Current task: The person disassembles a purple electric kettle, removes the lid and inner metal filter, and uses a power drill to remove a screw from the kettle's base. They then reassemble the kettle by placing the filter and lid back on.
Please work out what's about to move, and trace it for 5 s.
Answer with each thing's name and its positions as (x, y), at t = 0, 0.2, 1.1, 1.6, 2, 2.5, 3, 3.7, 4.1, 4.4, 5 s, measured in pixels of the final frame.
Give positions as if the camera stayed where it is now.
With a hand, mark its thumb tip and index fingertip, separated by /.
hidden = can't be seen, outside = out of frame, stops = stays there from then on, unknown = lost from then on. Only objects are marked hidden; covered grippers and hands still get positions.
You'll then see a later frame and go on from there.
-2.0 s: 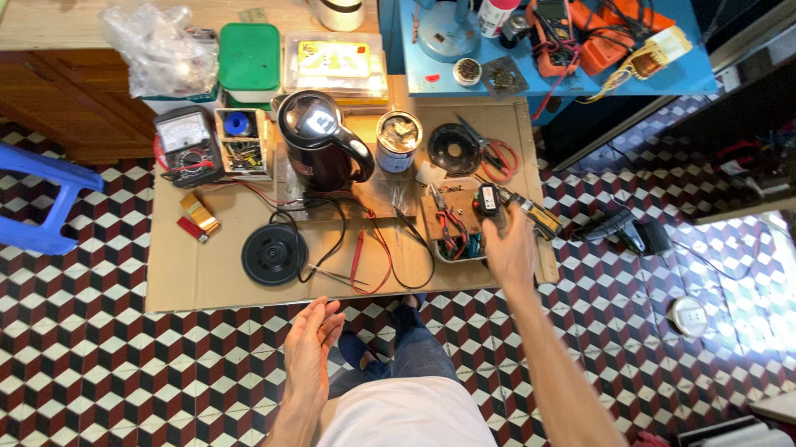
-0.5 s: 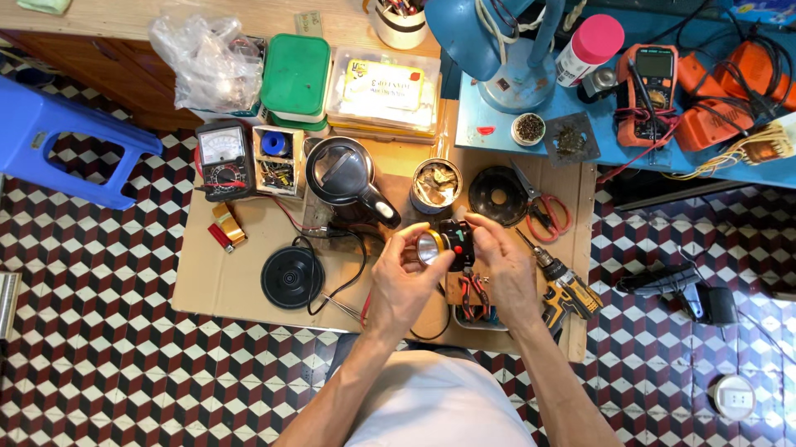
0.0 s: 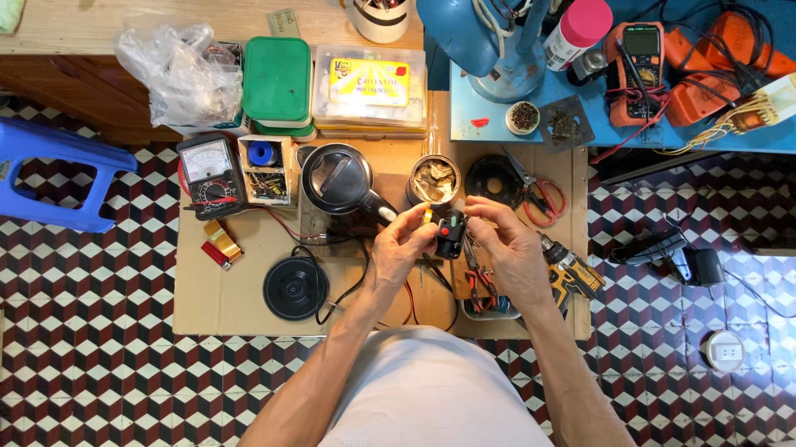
black headlamp with yellow rim: (445, 232) (443, 231) (453, 228) (455, 231) (456, 231) (454, 233) (456, 234) (494, 196) (484, 112) (454, 103) (454, 102)
left hand: (430, 227)/(428, 206) (438, 232)/(428, 207) (450, 233)/(437, 204) (450, 232)/(439, 207) (453, 234)/(439, 207) (451, 236)/(438, 206) (453, 236)/(444, 203) (433, 243)/(419, 212) (342, 333)/(340, 325) (334, 409)/(326, 401) (314, 376)/(316, 363)
right hand: (474, 223)/(466, 212) (465, 224)/(464, 221) (472, 222)/(469, 216) (471, 228)/(469, 215) (475, 221)/(469, 218) (471, 227)/(469, 227) (472, 231)/(471, 224) (522, 189)/(505, 182) (480, 121)/(498, 92) (447, 115)/(453, 87) (458, 173)/(470, 150)

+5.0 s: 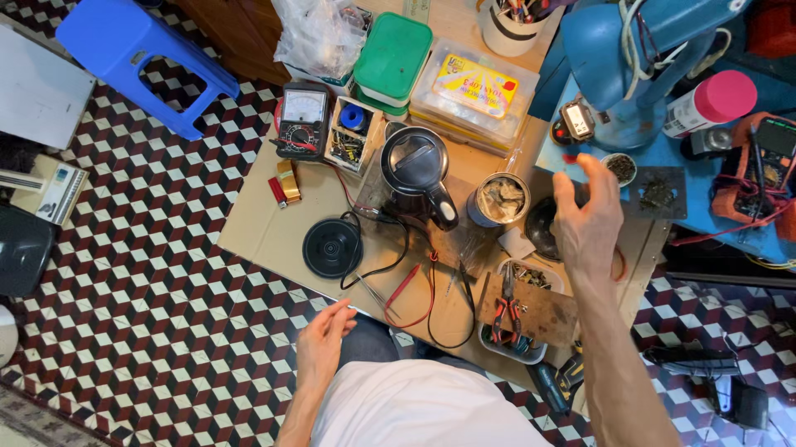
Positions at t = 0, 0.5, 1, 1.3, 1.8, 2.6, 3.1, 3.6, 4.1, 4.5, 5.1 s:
purple electric kettle: (417, 174) (417, 174) (423, 152) (446, 128) (405, 159) (431, 148) (423, 144) (418, 159) (410, 160) (411, 160) (427, 141)
round black kettle power base with cord: (332, 248) (332, 248) (338, 240) (330, 237) (319, 225) stops
left hand: (342, 310)/(347, 299) (364, 254)/(360, 232) (394, 254)/(413, 221) (367, 237)/(385, 210) (323, 116)/(344, 128) (437, 169)/(439, 197) (439, 158)/(434, 188) (394, 110)/(414, 142) (413, 141)/(418, 148) (417, 145)/(419, 151) (447, 201)/(442, 189)
right hand: (560, 178)/(583, 159) (446, 223)/(474, 191) (435, 189)/(452, 184) (464, 176)/(478, 177) (436, 190)/(435, 186) (430, 194)/(446, 186) (424, 208)/(446, 187) (437, 201)/(452, 182) (427, 199)/(441, 175) (427, 200)/(443, 176) (452, 165)/(442, 167)

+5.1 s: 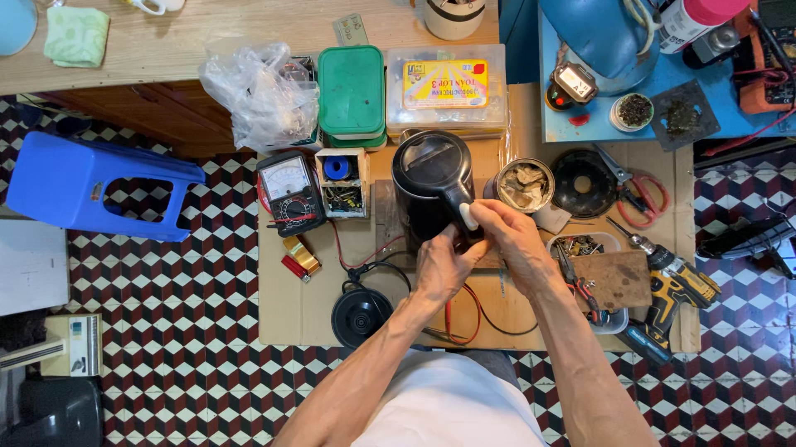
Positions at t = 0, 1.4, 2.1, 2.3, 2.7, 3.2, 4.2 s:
purple electric kettle: (434, 184) (434, 186) (430, 200) (424, 213) (418, 217) (421, 216) (425, 211)
left hand: (487, 242)/(471, 227) (482, 240)/(471, 229) (437, 198)/(437, 194) (404, 193)/(406, 191) (396, 206)/(399, 204) (409, 213)/(414, 227) (445, 228)/(444, 204)
right hand: (478, 208)/(464, 208) (468, 208)/(461, 212) (525, 192)/(505, 184) (521, 222)/(515, 214) (459, 239)/(471, 210) (456, 235)/(460, 210) (458, 232)/(460, 204)

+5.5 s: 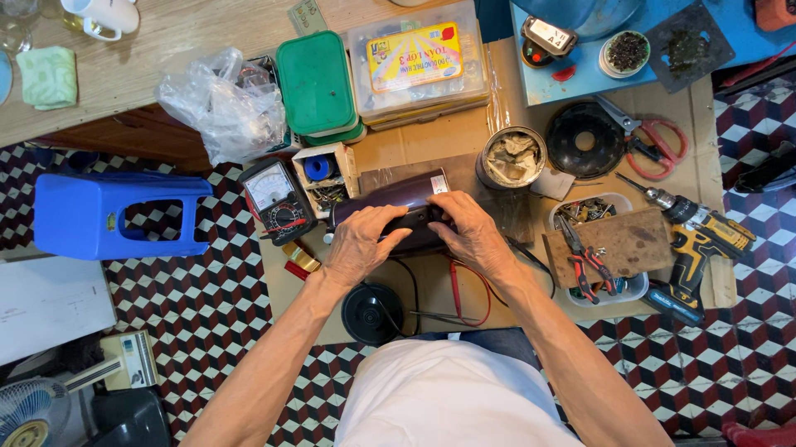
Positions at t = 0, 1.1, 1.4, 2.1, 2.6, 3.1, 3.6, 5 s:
purple electric kettle: (393, 214) (400, 207) (404, 199) (413, 192) (415, 188) (432, 192) (427, 188) (407, 236)
left hand: (407, 233)/(402, 211) (393, 163)/(388, 154) (395, 150)/(392, 149) (406, 145)/(393, 140) (405, 128)/(402, 138) (435, 158)/(427, 144) (440, 191)/(434, 168) (442, 277)/(433, 266)
right hand: (432, 229)/(430, 200) (465, 228)/(475, 201) (458, 214)/(472, 184) (461, 207)/(476, 181) (457, 208)/(476, 176) (480, 244)/(494, 213) (601, 296)/(606, 284) (464, 257)/(461, 254)

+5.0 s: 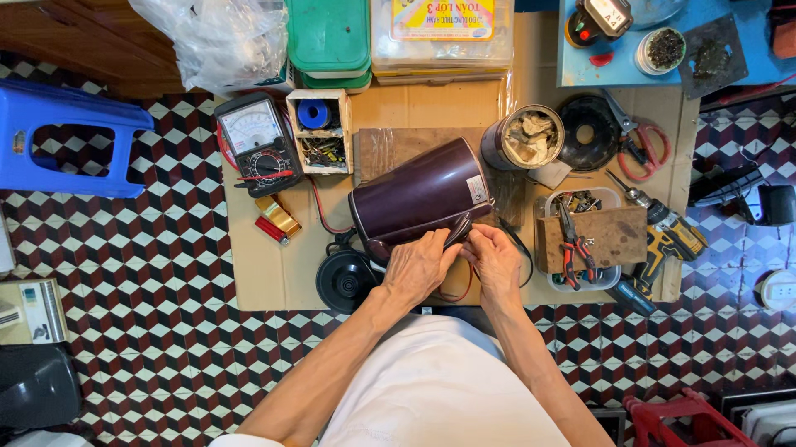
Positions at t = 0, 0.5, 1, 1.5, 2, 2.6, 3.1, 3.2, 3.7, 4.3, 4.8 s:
purple electric kettle: (419, 202) (419, 202) (421, 202) (422, 202) (421, 198) (425, 192) (436, 190) (439, 190) (448, 192) (450, 194) (455, 180)
left hand: (458, 250)/(446, 238) (459, 247)/(443, 240) (460, 246)/(443, 240) (460, 247)/(437, 245) (462, 241)/(437, 241) (467, 225)/(435, 224) (481, 246)/(454, 242) (482, 248)/(456, 244) (483, 252)/(463, 247) (484, 250)/(469, 245) (507, 252)/(488, 246)
right hand: (476, 232)/(470, 228) (477, 228)/(470, 228) (478, 226)/(472, 227) (462, 223)/(475, 222) (483, 220)/(476, 223) (476, 217)/(472, 212) (492, 226)/(485, 227) (494, 229)/(486, 229) (493, 225)/(487, 232) (492, 228)/(505, 228) (408, 217)/(450, 233)

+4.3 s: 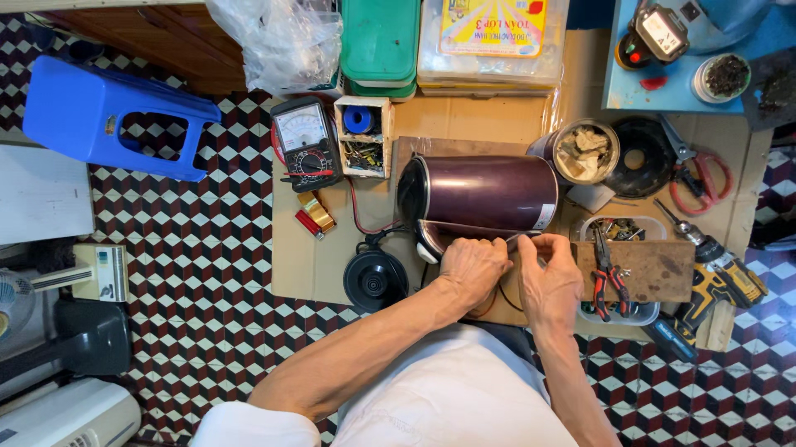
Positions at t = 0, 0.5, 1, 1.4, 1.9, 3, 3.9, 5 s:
purple electric kettle: (478, 202) (484, 189) (486, 197) (466, 184) (471, 164) (462, 181) (450, 182) (450, 182)
yellow and black cordless drill: (719, 278) (719, 278) (719, 278) (719, 278) (719, 278) outside (640, 290) (612, 276)
left hand: (507, 262)/(492, 256) (530, 266)/(512, 259) (524, 259)/(503, 252) (519, 219)/(487, 212) (516, 194)/(471, 190) (495, 176)/(460, 195) (490, 202)/(458, 200) (491, 207)/(460, 204)
right hand: (516, 239)/(530, 240) (432, 219)/(473, 239) (426, 230)/(474, 235) (532, 230)/(539, 222) (697, 293)/(697, 289) (790, 359)/outside (594, 308)/(602, 286) (564, 293)/(580, 267)

